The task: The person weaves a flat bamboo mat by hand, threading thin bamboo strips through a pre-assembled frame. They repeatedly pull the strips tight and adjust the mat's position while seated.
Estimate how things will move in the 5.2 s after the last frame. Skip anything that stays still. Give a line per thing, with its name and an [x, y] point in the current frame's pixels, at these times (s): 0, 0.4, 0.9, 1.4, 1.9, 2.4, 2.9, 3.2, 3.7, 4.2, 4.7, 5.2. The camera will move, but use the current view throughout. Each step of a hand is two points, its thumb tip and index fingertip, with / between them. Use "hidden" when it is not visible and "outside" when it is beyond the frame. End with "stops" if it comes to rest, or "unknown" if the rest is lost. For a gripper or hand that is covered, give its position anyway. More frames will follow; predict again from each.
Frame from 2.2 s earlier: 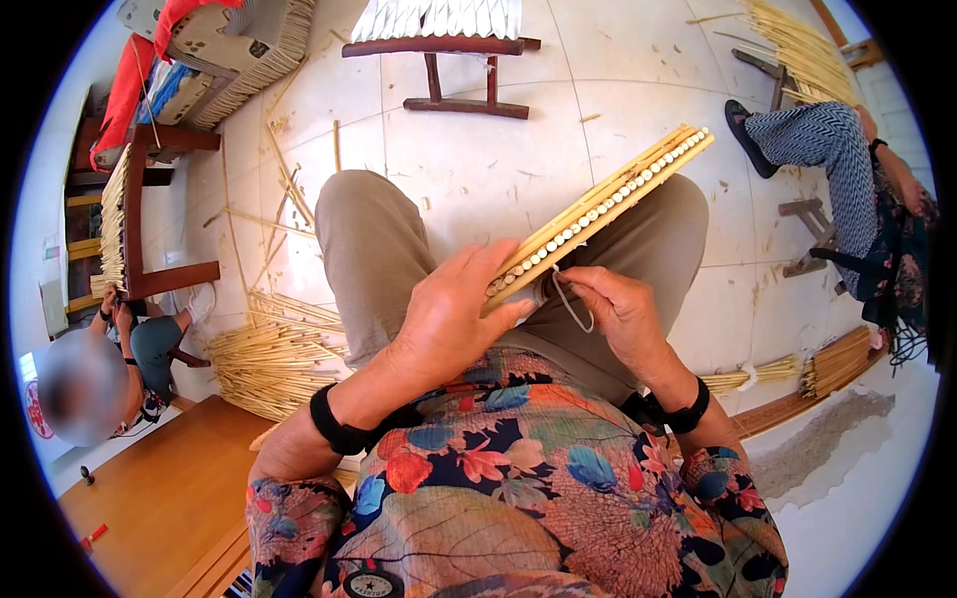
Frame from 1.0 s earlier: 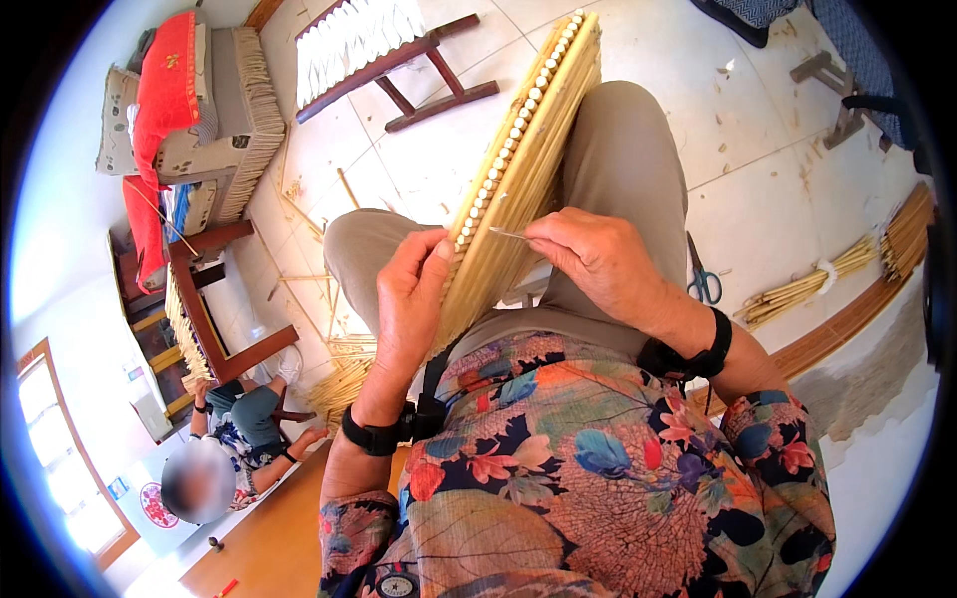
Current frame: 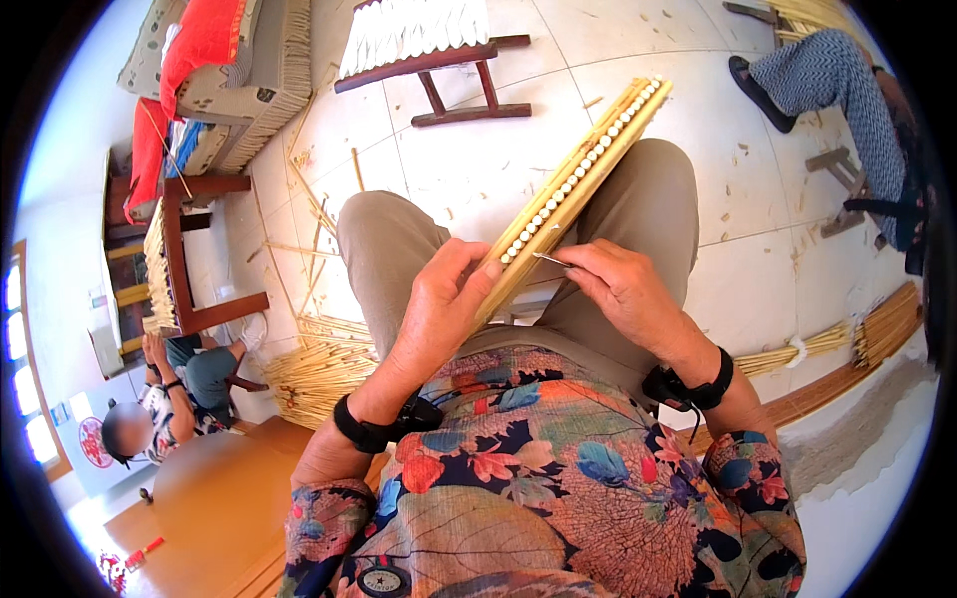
metal needle with white thread: [552, 260] [563, 266] [568, 285] [574, 288] hidden hidden hidden [582, 296] [549, 265] [544, 249] [548, 261] [563, 273]
left hand: [493, 266]/[495, 259] [497, 273]/[502, 270] [507, 286]/[512, 289] [514, 288]/[512, 293] [515, 287]/[515, 290] [511, 287]/[514, 284] [514, 293]/[516, 291] [514, 290]/[513, 287] [491, 256]/[500, 261] [475, 243]/[487, 248] [485, 259]/[496, 259] [501, 268]/[509, 268]
right hand: [569, 277]/[560, 257] [589, 288]/[577, 267] [587, 296]/[572, 281] [587, 298]/[572, 279] [584, 292]/[573, 278] [568, 288]/[561, 269] [589, 296]/[570, 282] [605, 310]/[593, 301] [573, 279]/[568, 263] [567, 264]/[567, 252] [571, 276]/[566, 263] [590, 292]/[575, 269]

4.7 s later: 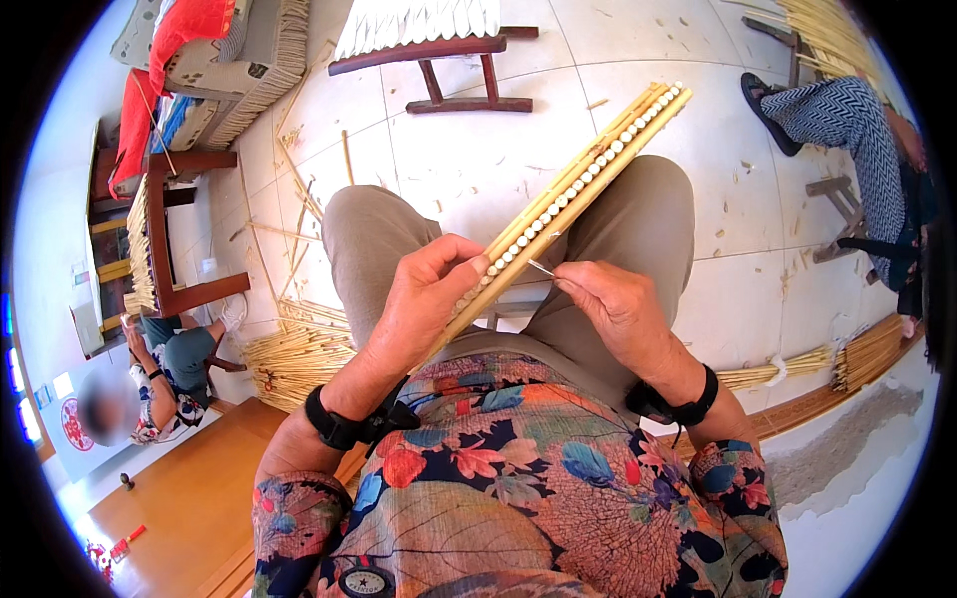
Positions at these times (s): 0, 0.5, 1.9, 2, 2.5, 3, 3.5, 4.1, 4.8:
woven bamboo mat: [556, 209] [567, 218] [573, 210] [574, 211] [575, 206] [573, 209] [573, 222] [567, 274] [570, 249]
metal needle with white thread: [543, 269] [557, 281] hidden hidden hidden [579, 307] [592, 313] [592, 324] [592, 338]
left hand: [479, 263]/[490, 263] [495, 273]/[503, 273] [512, 289]/[515, 289] [512, 289]/[516, 289] [511, 291]/[518, 289] [523, 310]/[516, 278] [525, 337]/[524, 291] [515, 398]/[532, 345] [531, 354]/[522, 315]
right hand: [565, 286]/[561, 273] [582, 302]/[570, 278] [581, 300]/[571, 288] [580, 299]/[571, 289] [569, 295]/[564, 283] [582, 296]/[580, 284] [595, 308]/[591, 298] [605, 367]/[605, 359] [589, 324]/[585, 316]

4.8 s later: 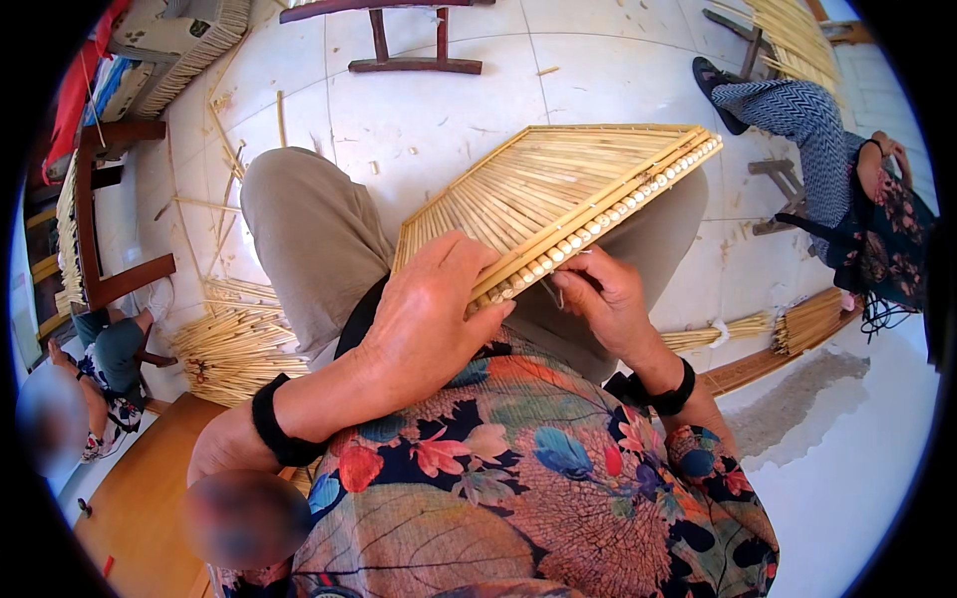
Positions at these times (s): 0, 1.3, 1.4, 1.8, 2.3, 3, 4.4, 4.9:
woven bamboo mat: [541, 194] [543, 176] [540, 175] [541, 174] [540, 170] [526, 170] [421, 192] [412, 188]
metal needle with white thread: [558, 292] [542, 283] [549, 277] [546, 280] [539, 274] [538, 249] hidden [379, 97]
left hand: [499, 308]/[489, 265] [492, 288]/[492, 235] [492, 291]/[490, 239] [492, 291]/[489, 239] [496, 289]/[492, 232] [503, 266]/[497, 229] [446, 252]/[444, 232] [452, 255]/[452, 227]
right hand: [554, 277]/[549, 269] [542, 261]/[535, 256] [547, 256]/[537, 258] [547, 257]/[540, 244] [545, 250]/[542, 246] [568, 235]/[569, 226] [472, 208]/[479, 193] [376, 52]/[387, 73]

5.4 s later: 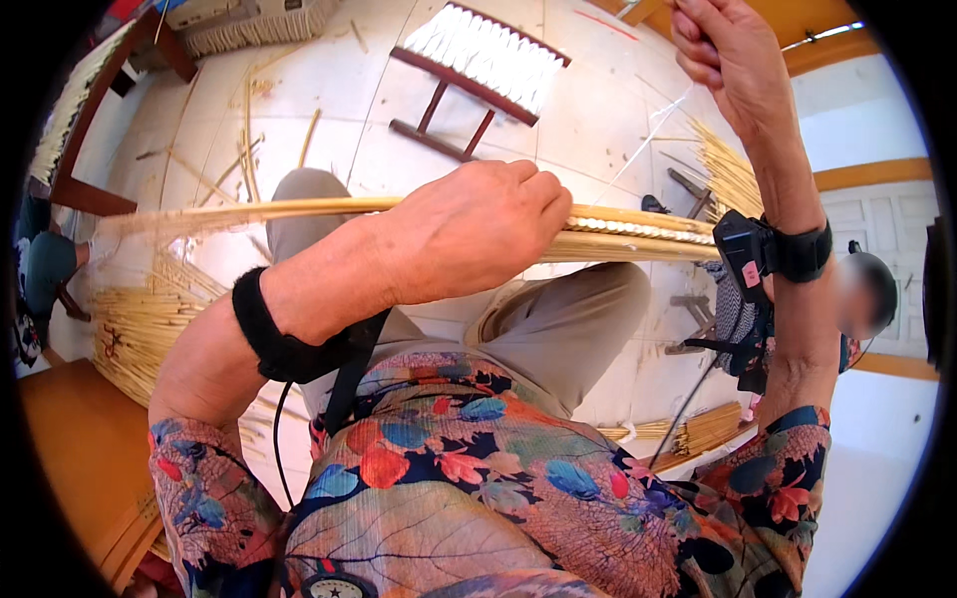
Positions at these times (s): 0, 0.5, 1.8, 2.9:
woven bamboo mat: [576, 236] [523, 253] [518, 112] [497, 175]
metal needle with white thread: [676, 102] hidden [591, 210] [498, 310]
left hand: [515, 236]/[531, 213] [487, 243]/[515, 220] [493, 183]/[509, 162] [470, 290]/[478, 271]
right hand: outside/[658, 10] [611, 204]/[605, 185] [610, 218]/[612, 225] [499, 338]/[508, 324]

